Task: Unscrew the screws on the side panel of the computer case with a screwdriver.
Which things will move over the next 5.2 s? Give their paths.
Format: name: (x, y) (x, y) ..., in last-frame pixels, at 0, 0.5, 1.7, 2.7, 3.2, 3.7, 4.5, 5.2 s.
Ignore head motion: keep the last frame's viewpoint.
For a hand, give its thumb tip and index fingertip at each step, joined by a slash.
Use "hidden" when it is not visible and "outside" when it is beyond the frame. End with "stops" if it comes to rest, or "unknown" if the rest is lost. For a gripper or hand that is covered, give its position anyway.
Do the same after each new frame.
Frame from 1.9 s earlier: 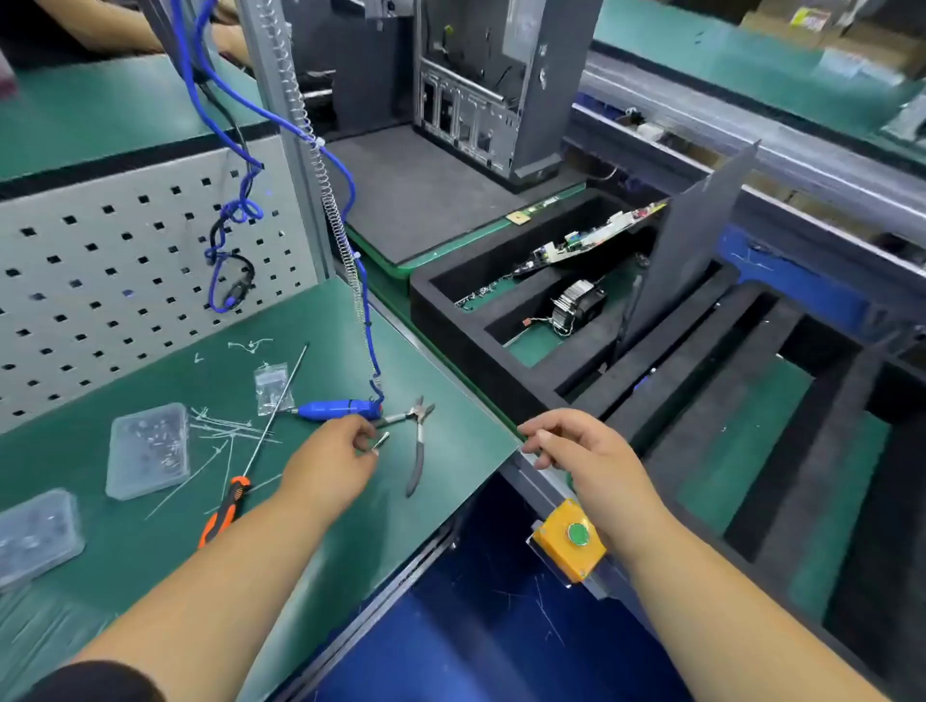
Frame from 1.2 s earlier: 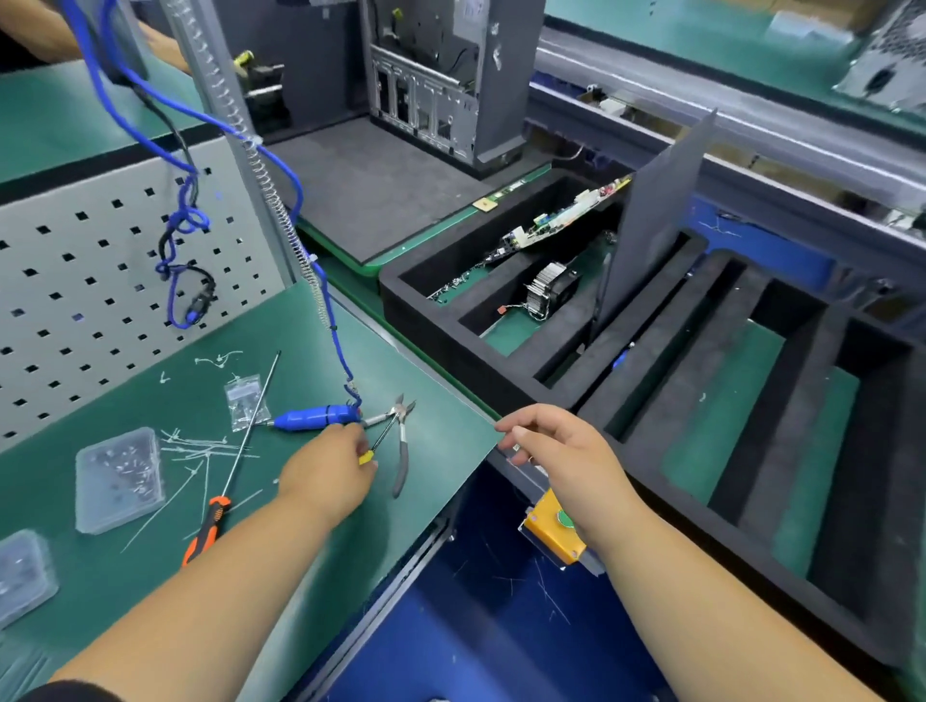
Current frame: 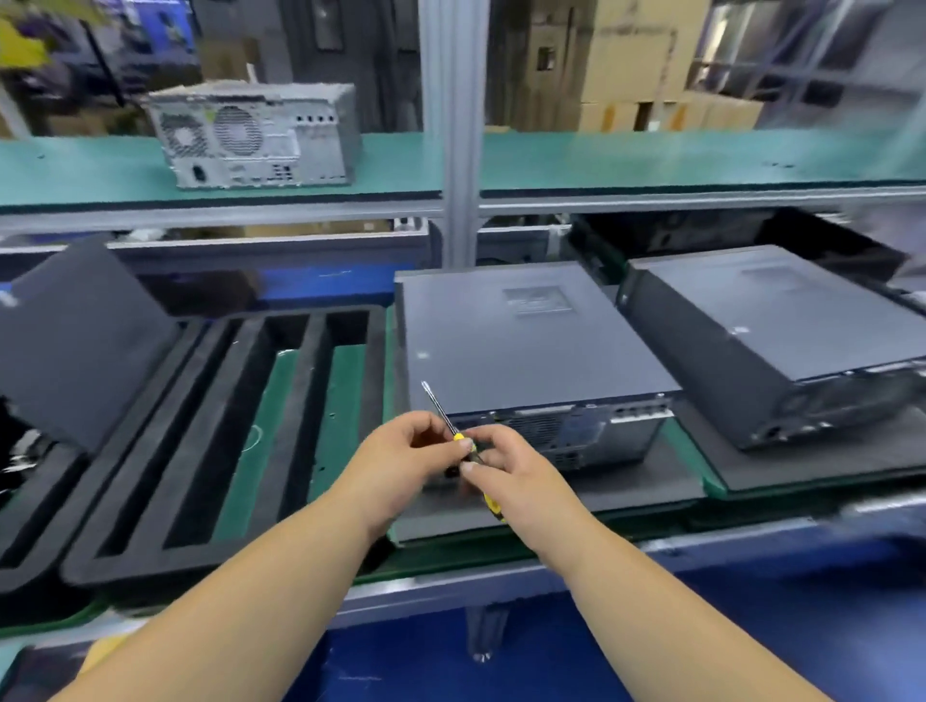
yellow and black screwdriver: (464, 446) (657, 428) (706, 443) (696, 442) (696, 447) (693, 443) (700, 440) (694, 448)
left hand: (472, 446)/(454, 452) (627, 425)/(634, 421) (663, 400)/(683, 375) (662, 396)/(681, 375) (661, 396)/(679, 376) (667, 395)/(682, 373) (649, 390)/(678, 360) (664, 415)/(674, 424)
right hand: (460, 464)/(455, 439) (656, 431)/(647, 423) (715, 449)/(705, 450) (707, 434)/(693, 456) (698, 438)/(684, 458) (692, 426)/(686, 447) (694, 437)/(701, 447) (694, 435)/(674, 455)

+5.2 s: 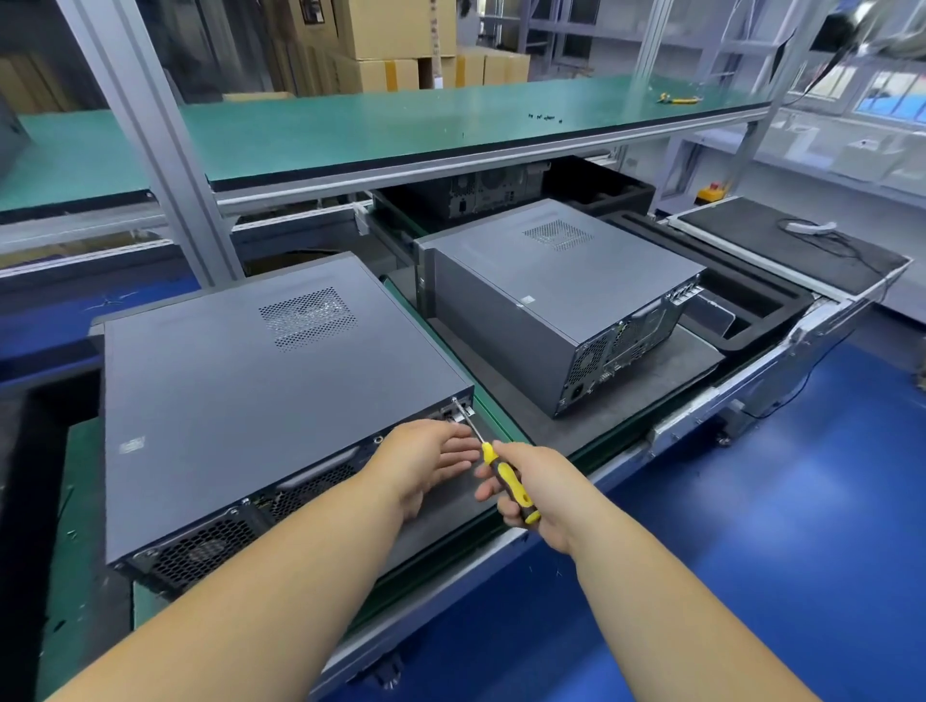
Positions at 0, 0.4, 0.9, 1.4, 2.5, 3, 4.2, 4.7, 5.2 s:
yellow and black screwdriver: (493, 460) (499, 452) (499, 453) (496, 458) (499, 461) (499, 463) (477, 425) (246, 486) outside
left hand: (459, 430)/(472, 435) (457, 424)/(477, 409) (436, 393)/(473, 407) (437, 393)/(476, 407) (437, 394)/(475, 407) (437, 393)/(476, 406) (401, 377)/(421, 372) (130, 454)/(145, 429) outside
right hand: (490, 446)/(475, 475) (488, 450)/(492, 459) (491, 444)/(493, 457) (483, 442)/(484, 461) (491, 444)/(486, 468) (490, 442)/(486, 463) (475, 415)/(460, 433) (247, 468)/(220, 506) outside

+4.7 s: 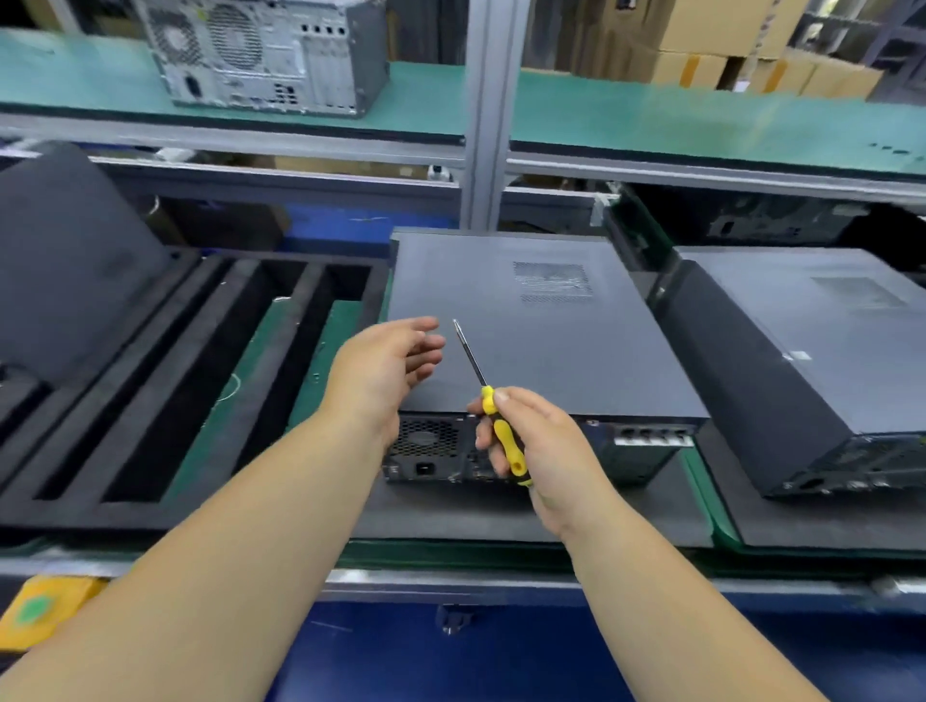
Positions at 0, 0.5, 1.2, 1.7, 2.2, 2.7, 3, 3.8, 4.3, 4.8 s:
yellow and black screwdriver: (491, 405) (294, 388) (327, 393) (454, 459) (486, 506) (481, 504) (479, 501) (475, 502) (471, 501) (467, 497)
left hand: (417, 339)/(433, 325) (274, 401)/(275, 409) (321, 379)/(329, 393) (402, 359)/(411, 380) (468, 431)/(478, 437) (468, 429)/(478, 431) (470, 428)/(478, 431) (471, 429)/(489, 441) (483, 431)/(482, 445) (472, 428)/(487, 442)
right hand: (496, 392)/(467, 411) (294, 385)/(273, 400) (329, 393)/(301, 396) (450, 457)/(428, 458) (480, 506)/(460, 508) (482, 495)/(452, 506) (479, 492)/(450, 501) (466, 480)/(454, 500) (453, 473)/(446, 497) (460, 476)/(445, 488)

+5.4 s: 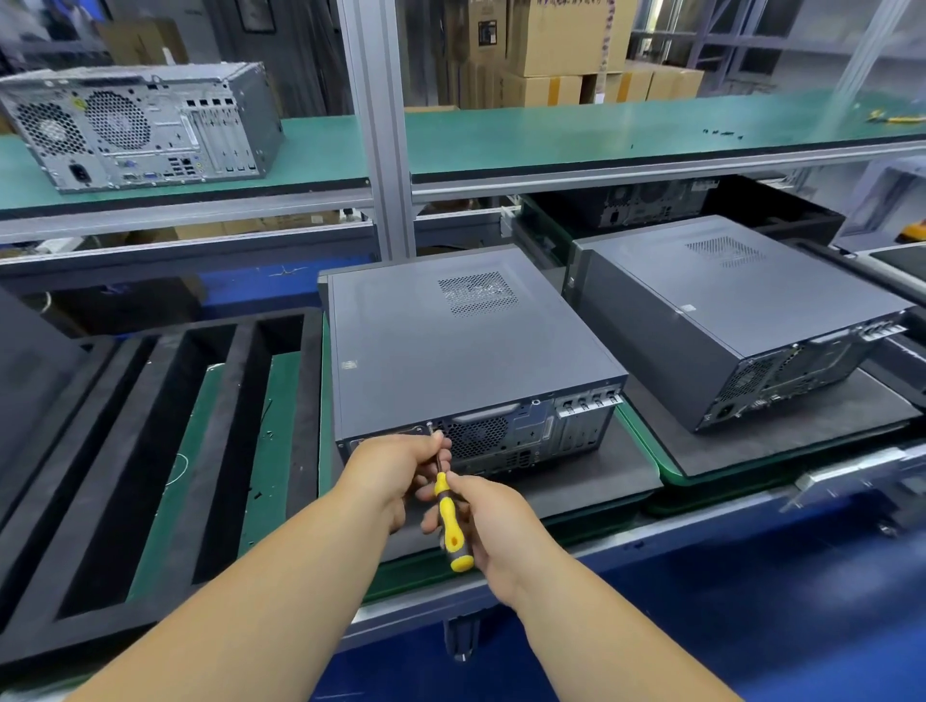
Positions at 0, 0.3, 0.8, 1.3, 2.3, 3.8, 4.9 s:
left hand: (439, 436)/(451, 445) (430, 438)/(455, 442) (430, 440)/(456, 448) (444, 438)/(449, 450) (424, 413)/(450, 440) (429, 414)/(443, 432) (425, 423)/(440, 434)
right hand: (446, 474)/(415, 497) (429, 480)/(418, 498) (433, 486)/(422, 502) (448, 485)/(422, 513) (437, 484)/(439, 503) (441, 493)/(437, 498) (461, 482)/(436, 499)

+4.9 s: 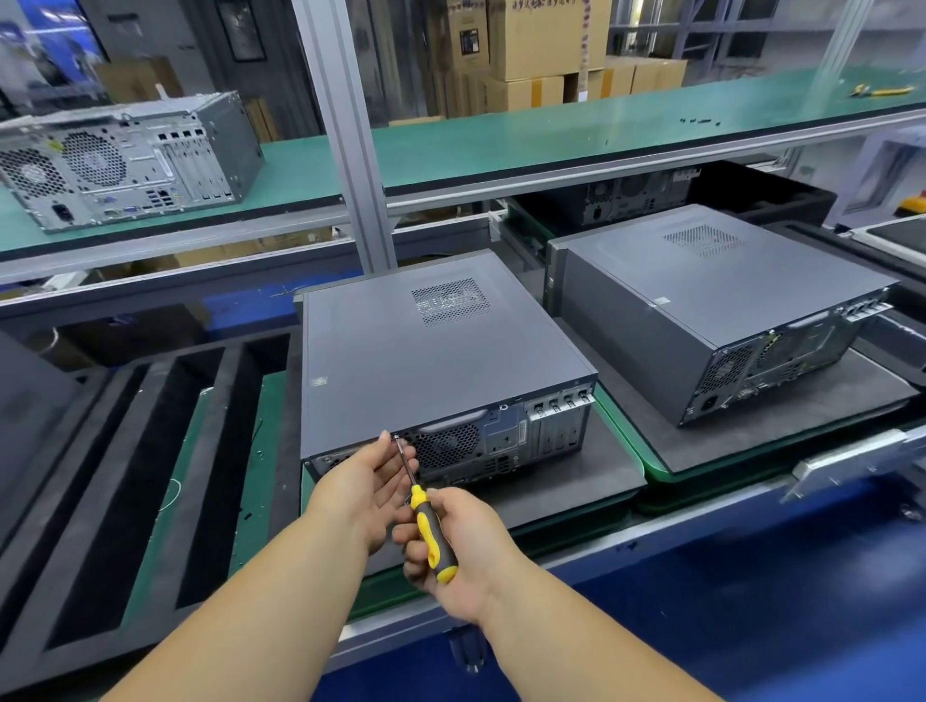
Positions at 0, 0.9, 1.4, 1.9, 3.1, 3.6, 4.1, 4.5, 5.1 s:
yellow and black screwdriver: (420, 504) (423, 505) (420, 506) (420, 500) (308, 476) (273, 456) (468, 413) (646, 387) (600, 408)
left hand: (391, 436)/(407, 445) (401, 429)/(407, 441) (397, 433)/(407, 442) (402, 429)/(407, 441) (207, 410)/(217, 438) (204, 436)/(196, 463) (393, 376)/(389, 382) (576, 356)/(579, 359) (581, 385)/(543, 330)
right hand: (424, 494)/(397, 512) (403, 498)/(399, 514) (424, 497)/(405, 516) (407, 497)/(411, 503) (310, 477)/(286, 479) (272, 456)/(252, 462) (471, 436)/(455, 416) (649, 394)/(637, 382) (609, 416)/(607, 403)

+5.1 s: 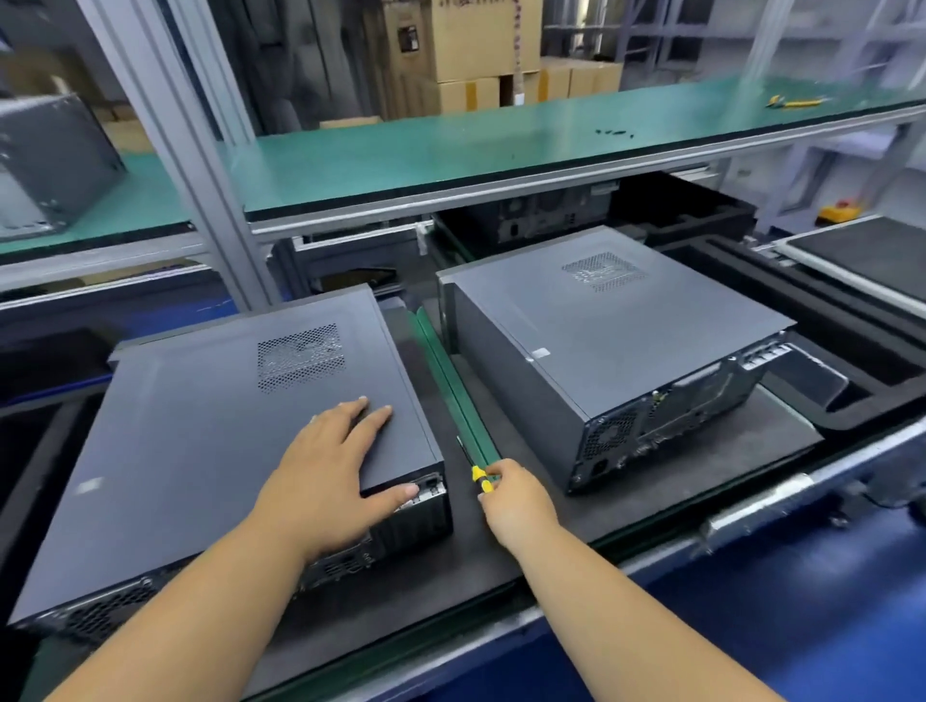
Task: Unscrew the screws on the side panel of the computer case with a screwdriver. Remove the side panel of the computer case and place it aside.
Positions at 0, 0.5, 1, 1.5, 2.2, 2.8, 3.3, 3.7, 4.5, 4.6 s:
left hand: (413, 485)/(385, 404) (409, 491)/(386, 403) (399, 477)/(387, 396) (255, 539)/(233, 442) (200, 527)/(173, 439) (203, 524)/(175, 440) (178, 521)/(174, 445) (178, 525)/(182, 450) (195, 541)/(178, 450) (206, 542)/(171, 449)
right hand: (485, 489)/(487, 470) (482, 478)/(487, 454) (478, 482)/(481, 452) (370, 468)/(375, 420) (291, 501)/(280, 416) (290, 499)/(281, 417) (294, 498)/(285, 419) (296, 501)/(289, 420) stops

